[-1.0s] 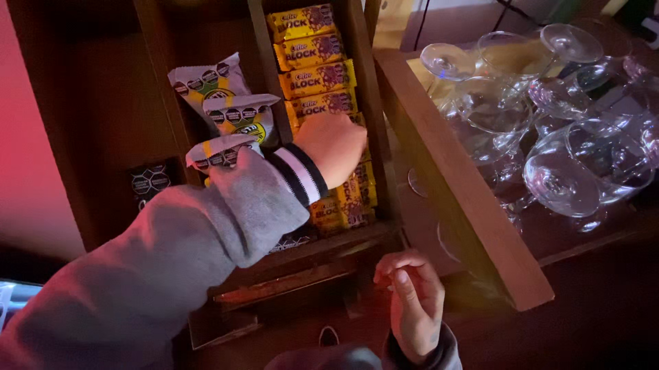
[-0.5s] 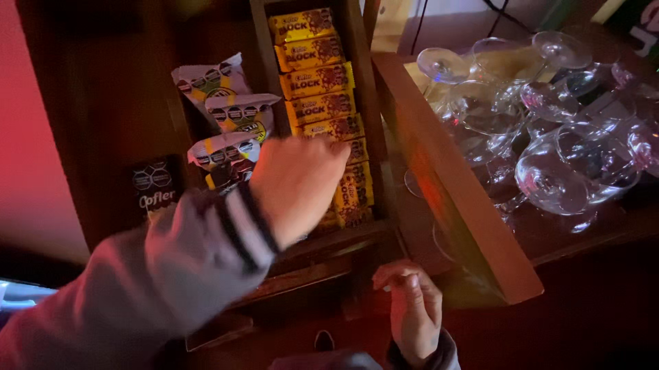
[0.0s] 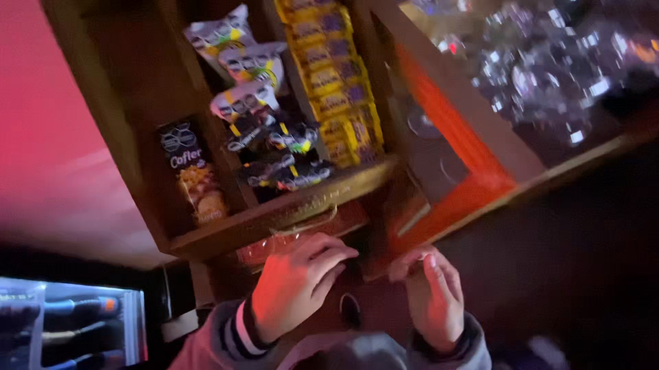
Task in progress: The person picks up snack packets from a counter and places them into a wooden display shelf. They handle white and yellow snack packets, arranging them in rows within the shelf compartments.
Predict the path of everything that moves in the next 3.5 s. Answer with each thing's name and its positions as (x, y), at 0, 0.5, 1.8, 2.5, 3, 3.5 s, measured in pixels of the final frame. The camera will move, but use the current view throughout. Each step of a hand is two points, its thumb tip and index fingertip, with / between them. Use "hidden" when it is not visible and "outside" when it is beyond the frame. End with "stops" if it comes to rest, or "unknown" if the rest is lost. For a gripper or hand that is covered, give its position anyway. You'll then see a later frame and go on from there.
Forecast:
left hand: (344, 259)/(356, 253) outside outside outside outside outside
right hand: (431, 256)/(404, 265) outside unknown

